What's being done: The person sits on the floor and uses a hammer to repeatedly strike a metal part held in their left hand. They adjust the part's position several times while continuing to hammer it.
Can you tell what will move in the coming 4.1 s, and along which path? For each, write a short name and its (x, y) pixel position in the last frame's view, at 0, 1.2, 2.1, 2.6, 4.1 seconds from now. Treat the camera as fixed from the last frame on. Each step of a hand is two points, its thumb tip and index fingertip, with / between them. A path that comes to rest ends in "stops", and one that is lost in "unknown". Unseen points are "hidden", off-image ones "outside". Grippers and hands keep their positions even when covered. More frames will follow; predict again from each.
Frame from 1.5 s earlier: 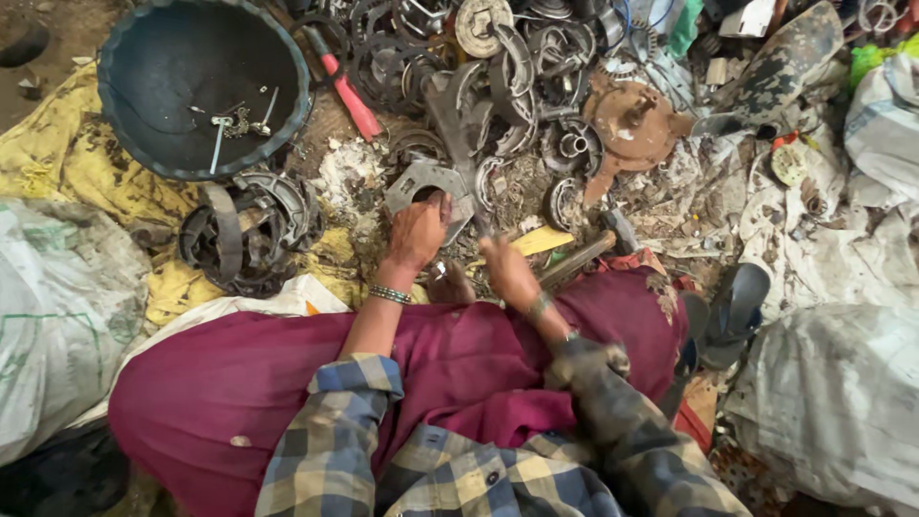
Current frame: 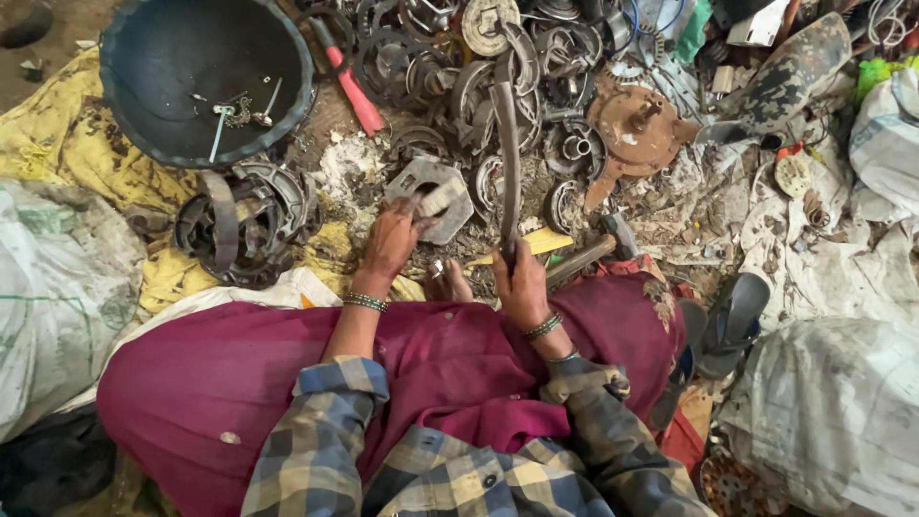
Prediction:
long curved metal striking blade: (511, 172) (559, 162) (513, 153) (533, 146) (563, 151)
right hand: (497, 255)/(508, 244) (513, 251)/(521, 240) (510, 256)/(518, 251) (513, 252)/(520, 244) (525, 251)/(533, 236)

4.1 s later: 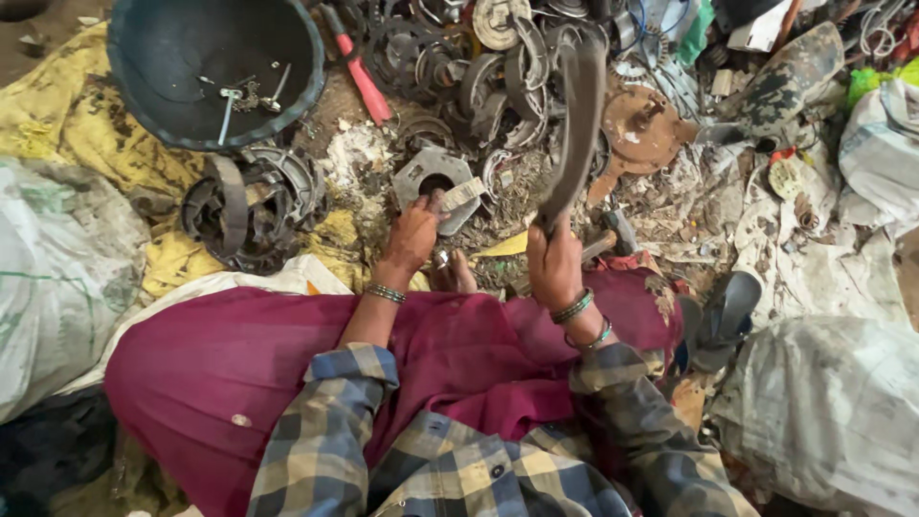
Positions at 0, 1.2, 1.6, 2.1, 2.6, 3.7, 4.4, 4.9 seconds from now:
long curved metal striking blade: (579, 136) (481, 174) (470, 183) (477, 182) (465, 179) (498, 150) (465, 150) (495, 147)
small curved metal brake shoe: (458, 195) (448, 190) (442, 189) (426, 159) (433, 168) (451, 169) stops
left hand: (432, 212)/(436, 187) (430, 187)/(421, 190) (430, 211)/(429, 177) (428, 173)/(415, 155) (416, 150)/(414, 185) (433, 151)/(427, 186) (441, 157)/(432, 190) (433, 151)/(434, 175)
right hand: (537, 235)/(545, 221) (503, 239)/(519, 236) (498, 246)/(514, 242) (499, 248)/(512, 241) (493, 246)/(507, 244) (508, 235)/(520, 228) (487, 221)/(503, 222) (497, 210)/(511, 213)

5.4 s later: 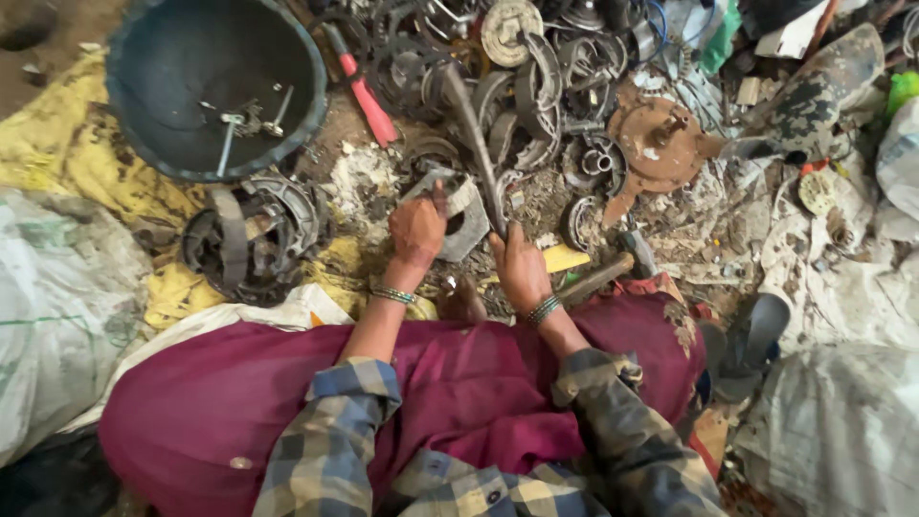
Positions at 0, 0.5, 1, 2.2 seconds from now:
long curved metal striking blade: (478, 151) (529, 168) (499, 151) (565, 172)
small curved metal brake shoe: (455, 198) (459, 201) (460, 203) (418, 192)
left hand: (440, 183)/(432, 213) (438, 188)/(430, 221) (440, 191)/(431, 220) (399, 199)/(402, 213)
right hand: (492, 235)/(509, 228) (517, 255)/(525, 253) (506, 251)/(517, 249) (535, 229)/(533, 241)

